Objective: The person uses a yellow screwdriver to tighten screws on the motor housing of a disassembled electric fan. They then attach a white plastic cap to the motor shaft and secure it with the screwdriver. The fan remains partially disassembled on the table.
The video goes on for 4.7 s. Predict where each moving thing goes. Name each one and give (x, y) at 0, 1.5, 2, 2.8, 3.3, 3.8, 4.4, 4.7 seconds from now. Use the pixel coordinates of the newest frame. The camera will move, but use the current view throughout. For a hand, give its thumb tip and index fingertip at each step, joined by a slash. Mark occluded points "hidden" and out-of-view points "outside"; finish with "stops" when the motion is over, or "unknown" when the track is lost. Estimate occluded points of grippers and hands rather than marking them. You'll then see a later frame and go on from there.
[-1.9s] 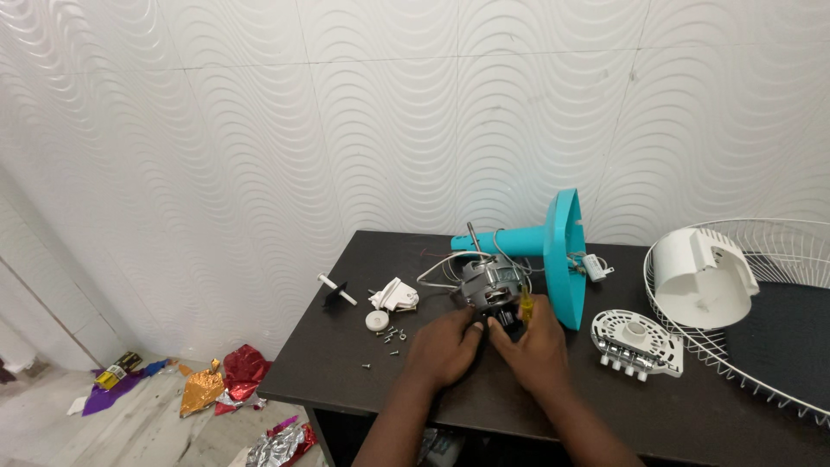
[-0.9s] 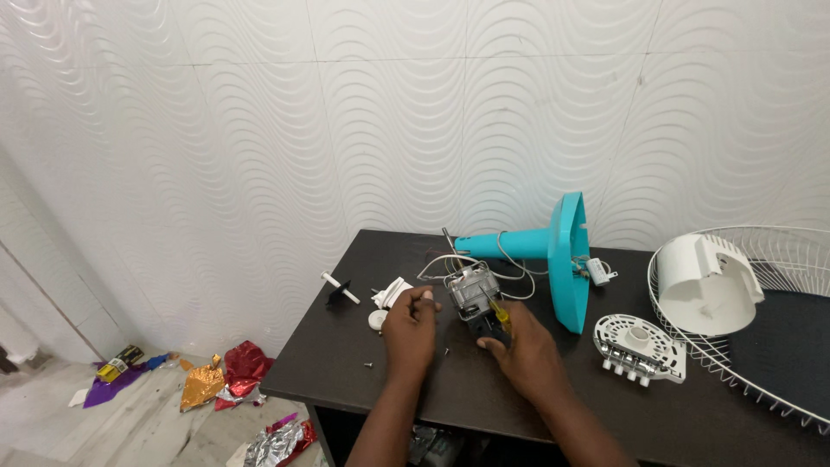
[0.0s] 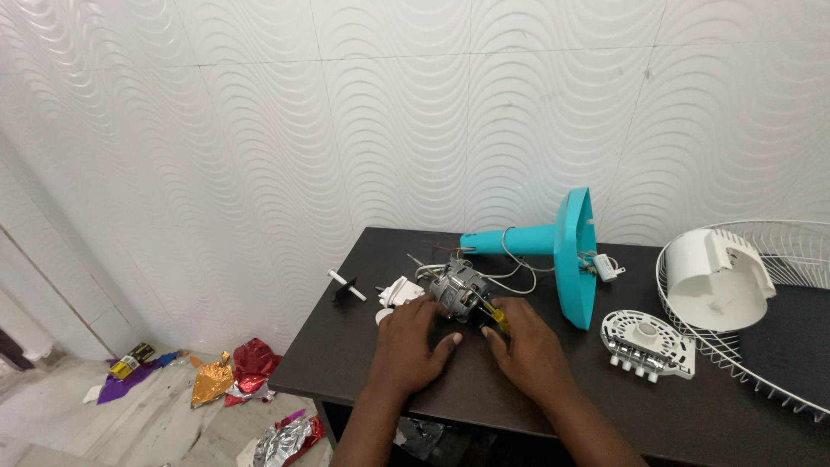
yellow screwdriver: (495, 313) (497, 310) (503, 309) (510, 308) (529, 300) (518, 307) (513, 314) (513, 314)
white pin with black plate: (346, 287) (346, 286) (352, 284) (450, 301) (455, 303) (462, 308) (474, 319) (470, 315)
left hand: (457, 340)/(442, 310) (361, 308)/(337, 295) (354, 297)/(350, 288) (444, 312)/(434, 279) (447, 316)/(444, 289) (461, 322)/(452, 299) (472, 329)/(457, 324) (465, 333)/(456, 324)
right hand: (486, 331)/(496, 301) (490, 326)/(499, 298) (492, 326)/(501, 300) (496, 323)/(504, 297) (514, 315)/(529, 316) (517, 322)/(528, 305) (515, 329)/(527, 304) (510, 329)/(521, 302)

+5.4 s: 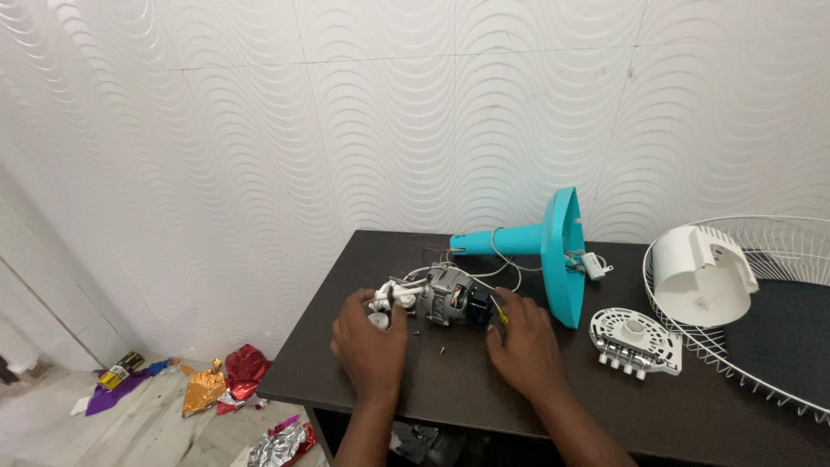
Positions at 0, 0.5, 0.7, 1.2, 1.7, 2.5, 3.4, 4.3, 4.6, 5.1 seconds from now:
yellow screwdriver: (501, 314) (498, 308) (499, 308) (502, 313) hidden hidden (508, 332) hidden hidden hidden
round white plastic cap: (377, 320) (377, 320) (377, 320) (379, 318) (386, 314) (461, 300) (469, 305) (480, 301) (481, 301) (473, 304)
white pin with black plate: (390, 300) (350, 301) (341, 300) (348, 299) stops
left hand: (400, 306)/(370, 296) (359, 313)/(336, 308) (360, 312)/(330, 305) (384, 317)/(369, 319) (383, 307)/(371, 312) (456, 297)/(448, 300) (465, 304)/(460, 303) (491, 329)/(466, 287) (491, 336)/(470, 287) (486, 333)/(466, 293)
right hand: (492, 330)/(501, 288) (489, 330)/(498, 290) (485, 328)/(497, 293) (482, 328)/(498, 303) (471, 344)/(487, 311) (485, 340)/(481, 318) (471, 338)/(488, 295) (491, 314)/(489, 299) stops

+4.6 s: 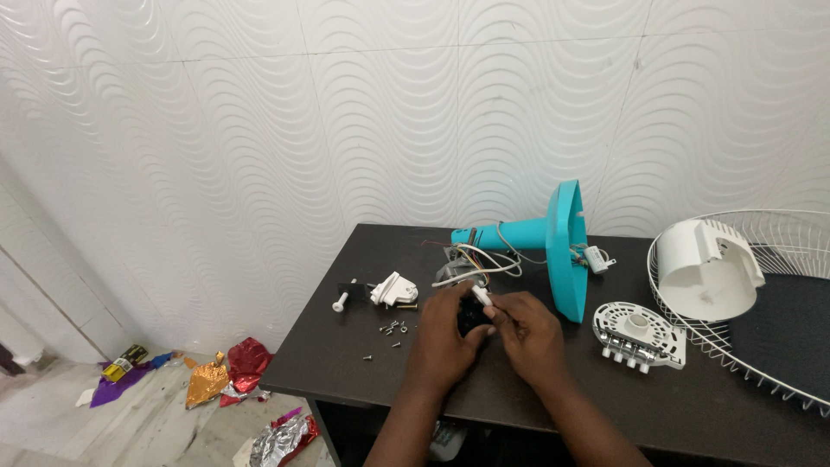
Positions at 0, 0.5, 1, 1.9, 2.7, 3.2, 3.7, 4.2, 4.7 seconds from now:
left hand: (492, 331)/(470, 281) (486, 328)/(466, 288) (487, 321)/(462, 295) (484, 322)/(454, 296) (484, 321)/(452, 298) (483, 323)/(461, 284) (482, 325)/(461, 282) (363, 309)/(374, 292) (387, 306)/(385, 297)

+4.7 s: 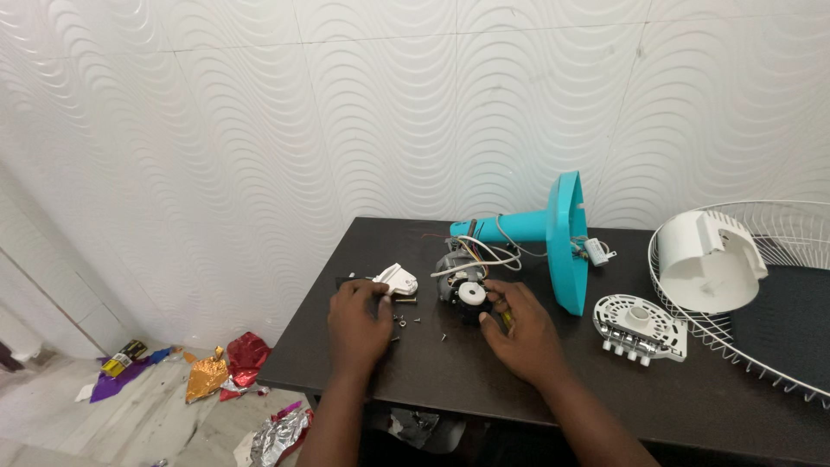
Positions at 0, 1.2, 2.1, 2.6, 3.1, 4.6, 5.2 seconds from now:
left hand: (385, 301)/(384, 293) (448, 323)/(453, 311) (478, 313)/(478, 305) (475, 314)/(480, 297) (468, 310)/(472, 298) (471, 305)/(469, 287) (476, 308)/(476, 281)
right hand: (481, 317)/(486, 283) (473, 326)/(478, 305) (481, 316)/(486, 308) (485, 308)/(491, 299) (484, 310)/(483, 304) (477, 329)/(473, 291) (483, 328)/(495, 280)

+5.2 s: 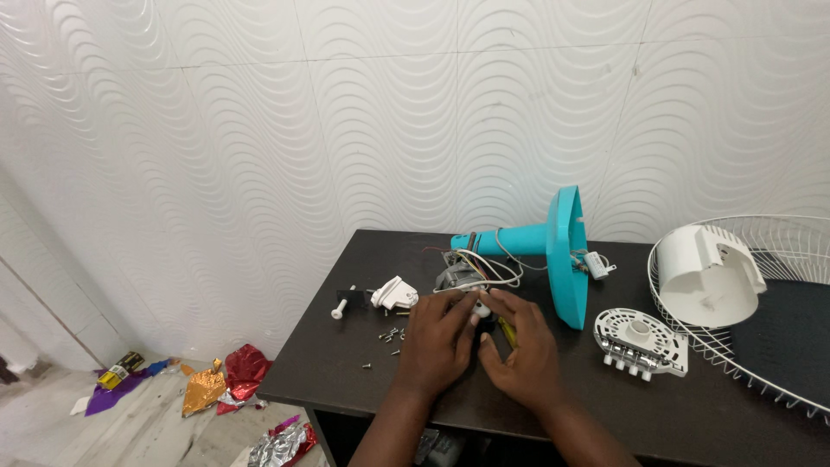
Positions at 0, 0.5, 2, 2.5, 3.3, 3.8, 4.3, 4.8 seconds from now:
yellow screwdriver: (507, 332) (506, 333) (503, 325) (501, 323) (504, 328) (501, 316) (514, 301) (529, 314)
right hand: (484, 338)/(495, 291) (486, 335)/(491, 296) (481, 339)/(491, 298) (483, 337)/(487, 296) (486, 335)/(489, 300) (505, 324)/(510, 304) (513, 311)/(516, 290) (518, 300)/(534, 304)

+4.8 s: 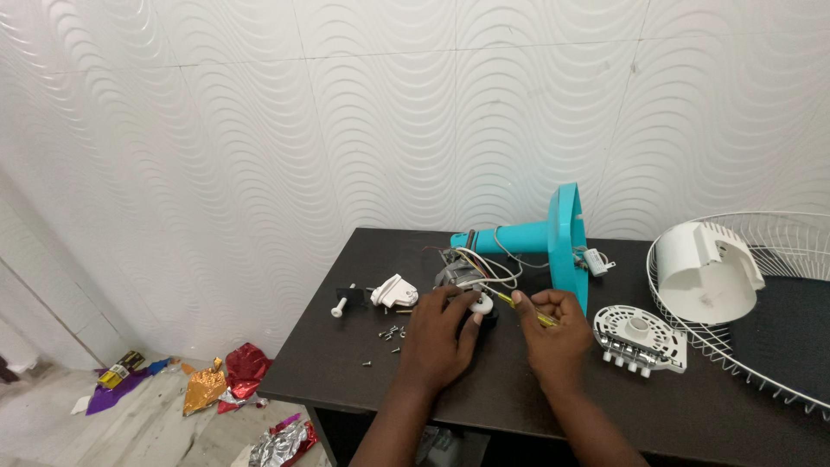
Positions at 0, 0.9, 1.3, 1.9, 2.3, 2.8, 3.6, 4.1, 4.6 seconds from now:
yellow screwdriver: (529, 311) (536, 291) (540, 295) (533, 276) (521, 268) (512, 261) (495, 262) (503, 257) (505, 255)
right hand: (518, 297)/(534, 301) (539, 290)/(527, 283) (537, 289)/(532, 285) (523, 273)/(525, 268) (510, 267)/(514, 261) (496, 263)/(506, 259) (470, 272)/(490, 281) (483, 269)/(489, 269) (483, 267)/(491, 269)

